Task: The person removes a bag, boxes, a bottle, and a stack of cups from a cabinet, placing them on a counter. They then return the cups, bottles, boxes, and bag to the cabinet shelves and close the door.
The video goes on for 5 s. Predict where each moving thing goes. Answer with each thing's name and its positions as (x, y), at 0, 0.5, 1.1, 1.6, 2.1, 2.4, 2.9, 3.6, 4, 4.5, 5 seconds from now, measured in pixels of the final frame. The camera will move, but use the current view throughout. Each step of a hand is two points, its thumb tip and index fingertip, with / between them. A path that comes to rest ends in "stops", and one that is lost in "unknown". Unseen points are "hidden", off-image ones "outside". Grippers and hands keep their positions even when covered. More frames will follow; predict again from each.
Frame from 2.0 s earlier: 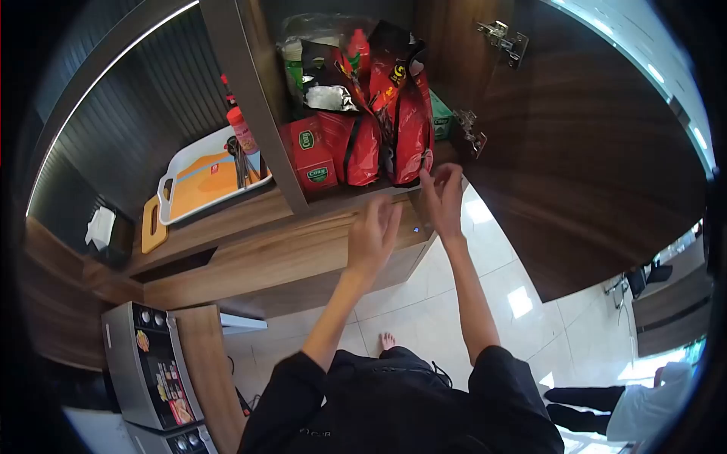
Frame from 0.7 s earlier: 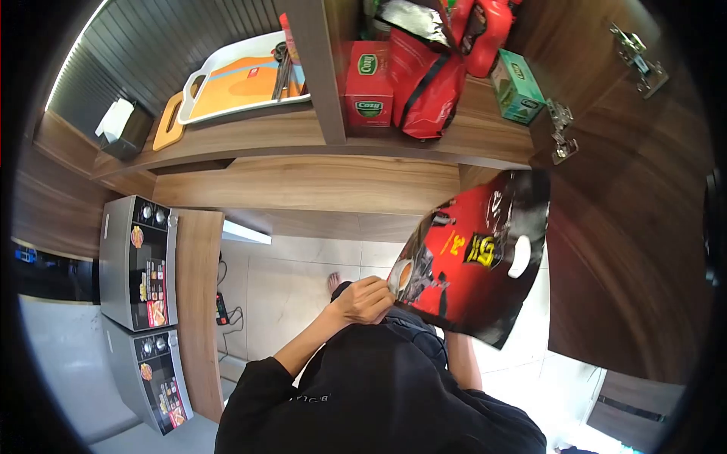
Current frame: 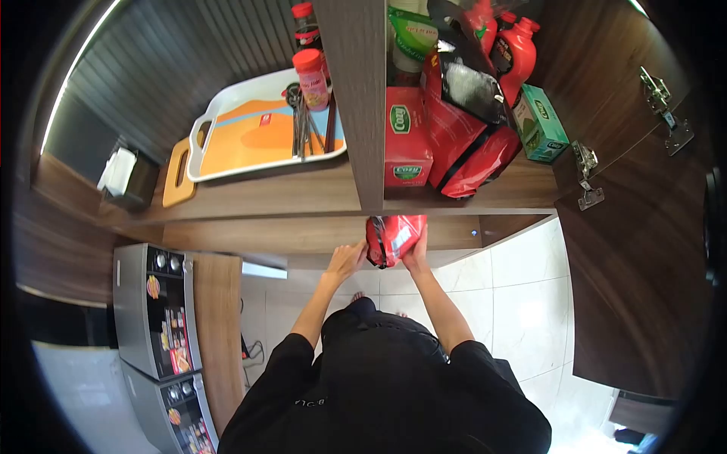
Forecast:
red and black coffee bag: (394, 237) (363, 220) stops
red and black coffee bag: (468, 125) (468, 125) (464, 95) (463, 188) (427, 303) (317, 302) (207, 358) (199, 361) stops
red Cozy tea box: (406, 136) (406, 136) (406, 136) (406, 136) (406, 136) (406, 136) (406, 136) (406, 136) (406, 136) (406, 136) (447, 169)
left hand: (367, 248)/(365, 244) (365, 238)/(359, 240) (502, 186)/(476, 156) (501, 274)/(484, 262) (399, 350)/(389, 349) (294, 360)/(285, 356) (207, 385)/(212, 389) (221, 343)/(208, 345) (345, 312)/(325, 306) (453, 177)/(447, 139) (457, 204)/(457, 184)
right hand: (427, 224)/(408, 216) (440, 244)/(450, 241) (493, 184)/(500, 186) (467, 303)/(476, 305) (461, 327)/(492, 308) (358, 315)/(356, 291) (207, 341)/(207, 339) (347, 327)/(348, 319) (449, 284)/(465, 276) (532, 166)/(549, 139) (536, 155)/(552, 131)

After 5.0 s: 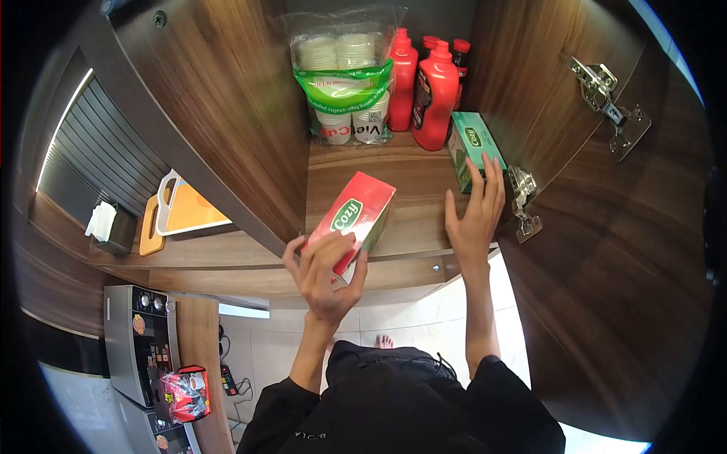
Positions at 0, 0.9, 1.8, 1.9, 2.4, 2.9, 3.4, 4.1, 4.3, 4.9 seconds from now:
red Cozy tea box: (351, 222) (366, 236) (354, 294) (354, 300) (252, 350) (199, 431) (208, 430) (212, 387) (208, 380) (186, 352)
green Cozy tea box: (476, 148) (432, 191) (429, 292) (427, 299) (316, 327) (223, 395) (200, 388) (192, 331) (187, 334) (185, 330)
left hand: (360, 256)/(344, 241) (370, 272)/(316, 245) (355, 339)/(325, 315) (360, 344)/(326, 319) (258, 382)/(240, 369) (197, 440)/(204, 447) (206, 433)/(207, 444) (209, 385)/(196, 396) (204, 378)/(191, 388) (188, 359)/(170, 356)
right hand: (456, 191)/(469, 163) (436, 230)/(469, 198) (399, 350)/(403, 316) (396, 356)/(400, 321) (293, 392)/(296, 346) (214, 420)/(219, 410) (188, 399)/(192, 388) (182, 342)/(168, 333) (180, 345)/(157, 333) (191, 313)/(185, 300)

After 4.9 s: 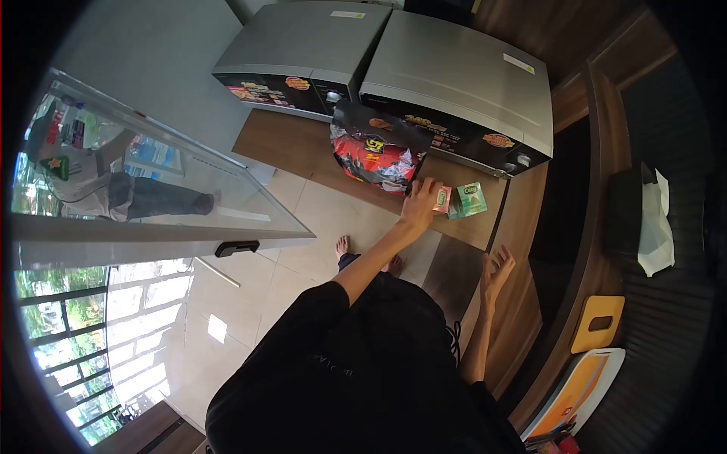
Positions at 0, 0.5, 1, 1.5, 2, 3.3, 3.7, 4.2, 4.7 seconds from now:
large red sauce bottle: outside outside outside outside outside outside outside outside (382, 388)
left hand: (430, 212)/(441, 184) (404, 247)/(406, 228) (323, 275)/(318, 273) (282, 279)/(280, 276) (308, 278)/(308, 273) outside outside outside (379, 380)/(400, 374)
right hand: (487, 255)/(504, 247) (473, 256)/(483, 249) (422, 274)/(426, 267) (387, 351)/(397, 347) (381, 407)/(393, 415) outside outside outside (378, 378)/(398, 367)

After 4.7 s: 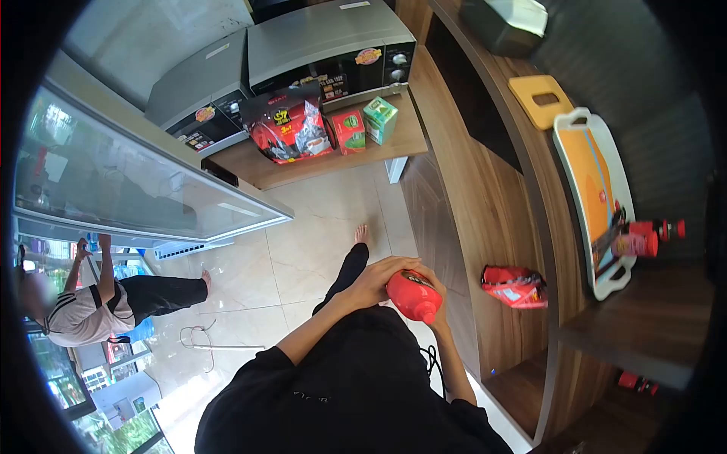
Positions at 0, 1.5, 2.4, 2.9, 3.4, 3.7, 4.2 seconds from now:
large red sauce bottle: (413, 295) (410, 120) stops
green-labelled bag of paper cups: (653, 345) (653, 345) (653, 345) (654, 343) (590, 437) (479, 432) (510, 350)
left hand: (405, 292)/(417, 264) (412, 193)/(409, 176) (584, 378)/(606, 359) (614, 341)/(634, 301) (556, 416)/(585, 391) (461, 414)/(494, 399) (499, 334)/(508, 321)
right hand: (405, 292)/(414, 266) (422, 247)/(425, 238) (596, 367)/(611, 369) (619, 348)/(633, 356) (557, 417)/(569, 423) (468, 420)/(488, 419) (505, 351)/(512, 358)

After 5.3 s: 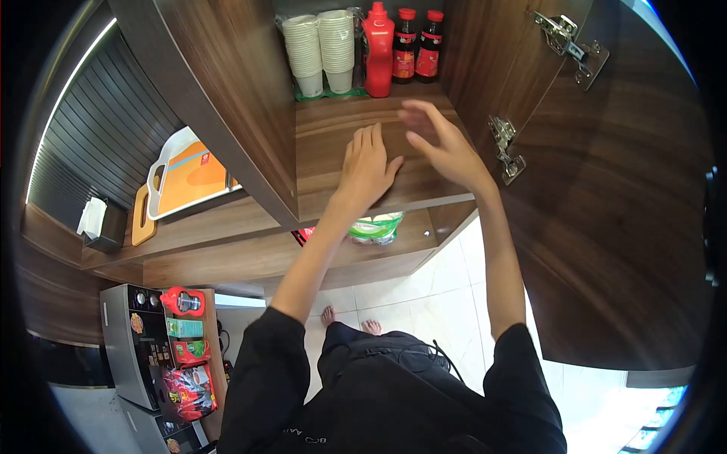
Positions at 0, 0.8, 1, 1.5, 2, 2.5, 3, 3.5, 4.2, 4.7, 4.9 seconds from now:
large red sauce bottle: (378, 51) (384, 52) (383, 53) (378, 53) (397, 178) (320, 312) (262, 263) (261, 253) (258, 244) stops
left hand: (395, 156)/(381, 124) (382, 77)/(362, 76) (390, 73)/(363, 67) (395, 84)/(363, 76) (402, 225)/(374, 181) (346, 330)/(333, 311) (278, 268)/(262, 260) (268, 242)/(251, 237) (368, 295)/(361, 299) (412, 108)/(388, 85) (410, 101)/(384, 74)
right hand: (409, 135)/(408, 107) (387, 74)/(394, 66) (410, 64)/(392, 67) (407, 79)/(396, 86) (395, 225)/(410, 180) (327, 334)/(320, 297) (318, 293)/(318, 277) (348, 301)/(353, 291) (412, 132)/(417, 116) (412, 84)/(418, 56) (412, 86)/(420, 59)

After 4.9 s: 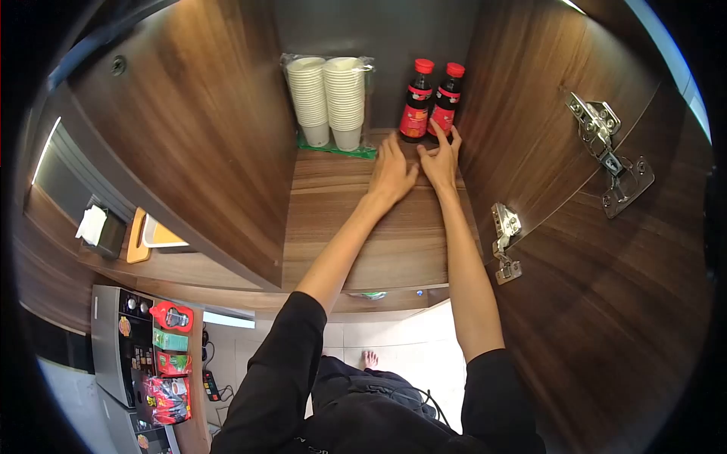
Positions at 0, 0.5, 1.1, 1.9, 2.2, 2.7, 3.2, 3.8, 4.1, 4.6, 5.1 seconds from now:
dark sauce bottle with red cap: (416, 102) (403, 98) (391, 146) (312, 340) (257, 366) (226, 330) (213, 288) stops
dark sauce bottle with red cap: (445, 104) (432, 102) (432, 101) (454, 179) (333, 368) (258, 312) (263, 297) stops
left hand: (416, 166)/(392, 133) (415, 126)/(392, 111) (402, 185)/(377, 157) (332, 367)/(288, 341) (279, 373)/(265, 367) (237, 333)/(231, 332) (222, 291)/(211, 286) (244, 338)/(234, 333) (252, 377)/(253, 381) (313, 364)/(308, 367) (364, 254)/(358, 235)
right hand: (421, 148)/(433, 119) (419, 144)/(424, 119) (410, 129)/(431, 115) (416, 210)/(417, 188) (325, 396)/(313, 347) (258, 329)/(259, 315) (260, 308)/(261, 292) (281, 317)/(281, 298) (289, 335)/(291, 327) (333, 363)/(325, 353) (382, 215)/(386, 183)

